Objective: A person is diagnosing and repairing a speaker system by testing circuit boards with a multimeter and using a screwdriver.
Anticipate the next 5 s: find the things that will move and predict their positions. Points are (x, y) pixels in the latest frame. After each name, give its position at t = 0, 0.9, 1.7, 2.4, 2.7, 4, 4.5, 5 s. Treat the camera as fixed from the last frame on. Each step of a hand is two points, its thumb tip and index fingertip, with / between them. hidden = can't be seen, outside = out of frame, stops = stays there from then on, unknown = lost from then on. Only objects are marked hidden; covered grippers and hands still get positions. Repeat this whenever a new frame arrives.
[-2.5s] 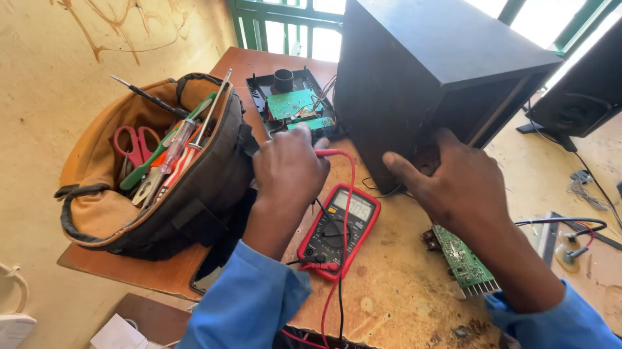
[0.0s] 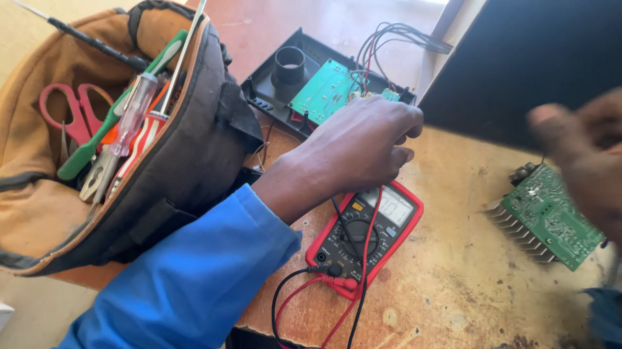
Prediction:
black wooden speaker box: (530, 73) (530, 73) (530, 73) (530, 73) (530, 73) (560, 59) (433, 84) (433, 84)
black speaker panel with green circuit boards: (321, 89) (348, 109) (324, 91) (353, 86) (392, 182) (370, 222) (362, 225) (391, 244)
red digital multimeter: (365, 236) (365, 236) (383, 212) (308, 161) (283, 162) hidden (309, 168) (309, 168)
red and black test probes: (381, 189) (270, 119) stops
left hand: (406, 154)/(411, 136) (355, 51)/(351, 56) (428, 296)/(420, 256) (341, 231)/(371, 201) (338, 185)/(357, 161) (346, 160)/(362, 142) (359, 160)/(372, 130) (408, 163)/(395, 154)

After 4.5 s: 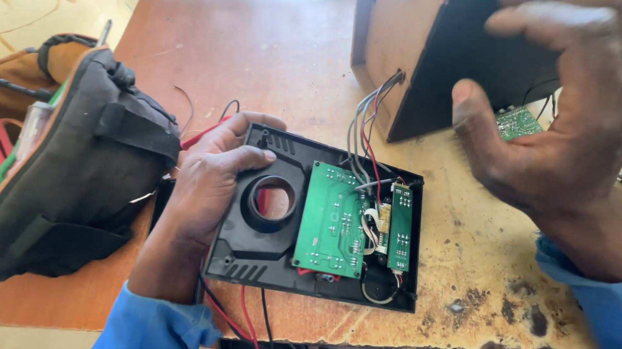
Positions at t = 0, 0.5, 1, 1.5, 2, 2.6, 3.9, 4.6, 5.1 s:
black speaker panel with green circuit boards: (321, 218) (355, 231) (377, 201) stops
black and tan tool bag: (78, 165) (78, 165) (78, 165) (92, 166) (109, 158) (125, 156) (127, 164) stops
bunch of tools (striped screwdriver, green brush, file, tester): (34, 126) (34, 126) (34, 126) (34, 126) (38, 151) (81, 143) outside outside outside
left hand: (268, 160)/(280, 129) (316, 152)/(309, 146) (188, 154)/(140, 115) (156, 199)/(104, 162) (73, 202)/(33, 149) (75, 165)/(29, 144) outside outside outside
right hand: (472, 73)/(504, 26) (418, 132)/(412, 125) (363, 137)/(367, 140) (89, 146)/(60, 151) (133, 153)/(90, 163) (111, 176)/(118, 147) (105, 190)/(56, 193) (100, 189)/(61, 188) (81, 181)/(37, 147)

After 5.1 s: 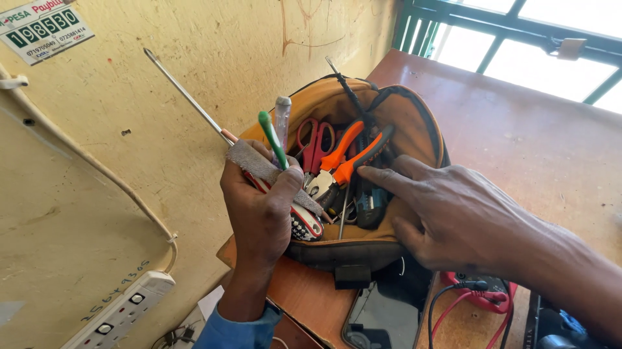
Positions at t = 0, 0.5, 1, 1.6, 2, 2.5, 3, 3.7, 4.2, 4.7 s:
black and tan tool bag: (342, 179) (360, 181) (352, 178) (355, 178) (347, 179) (346, 179) (348, 171) (334, 179) (343, 185) (360, 186)
bunch of tools (striped screwdriver, green brush, file, tester): (272, 173) (318, 170) (344, 131) (275, 130) (293, 133) (332, 122) (320, 127) (323, 131) (333, 155) (356, 154)
orange-handled pliers: (342, 163) (342, 163) (369, 145) (321, 122) (327, 124) (336, 127) (345, 129) (375, 155) stops
orange and black screwdriver: hidden hidden hidden hidden hidden hidden hidden (339, 186) outside outside
left hand: (300, 168)/(275, 164) (339, 174)/(300, 145) (355, 170)/(322, 125) (309, 138)/(282, 122) (331, 152)/(290, 118) (329, 187)/(315, 85) (327, 182)/(315, 97) (344, 195)/(334, 120) (337, 205)/(352, 154) (360, 145)/(374, 144)
right hand: (394, 213)/(357, 163) (400, 226)/(372, 153) (409, 226)/(383, 167) (398, 212)/(384, 196) (358, 192)/(359, 191) (354, 199)/(338, 186) (344, 204)/(340, 191) (346, 197)/(339, 177) outside outside

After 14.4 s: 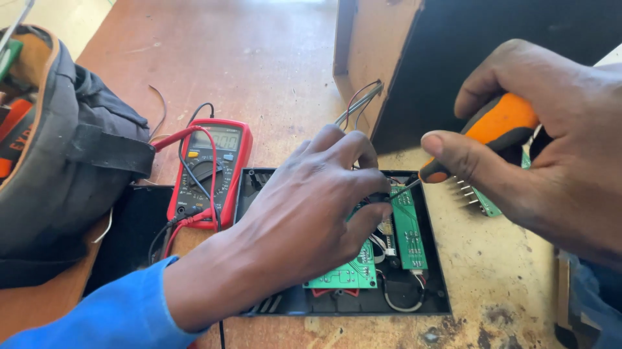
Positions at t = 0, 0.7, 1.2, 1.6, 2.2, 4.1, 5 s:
black speaker panel with green circuit boards: (340, 244) (344, 252) (335, 247) (330, 256) (330, 256) (317, 242) (316, 240)
orange and black screwdriver: hidden hidden hidden hidden (447, 144) (517, 190) (497, 212)
left hand: (389, 208)/(380, 200) (397, 202)/(370, 197) (391, 198)/(373, 197) (401, 158)/(376, 183) (392, 131)/(412, 165) (374, 262)/(369, 204) (373, 261)/(364, 208)

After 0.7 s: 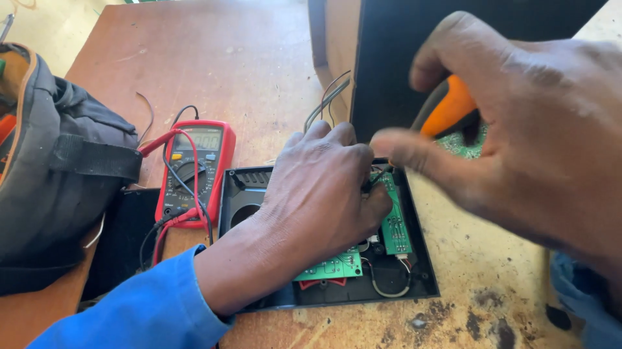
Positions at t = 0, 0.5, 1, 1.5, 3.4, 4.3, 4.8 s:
black speaker panel with green circuit boards: (328, 240) (320, 236) (308, 244) (308, 244) (300, 233) stops
orange and black screwdriver: hidden hidden hidden (412, 126) (505, 169) (484, 193) (487, 202)
left hand: (380, 188)/(354, 185) (374, 185)/(358, 186) (371, 143)/(352, 171) (359, 117)/(384, 150) (357, 249)/(351, 192) (357, 248)/(347, 196) (359, 250)/(343, 198)

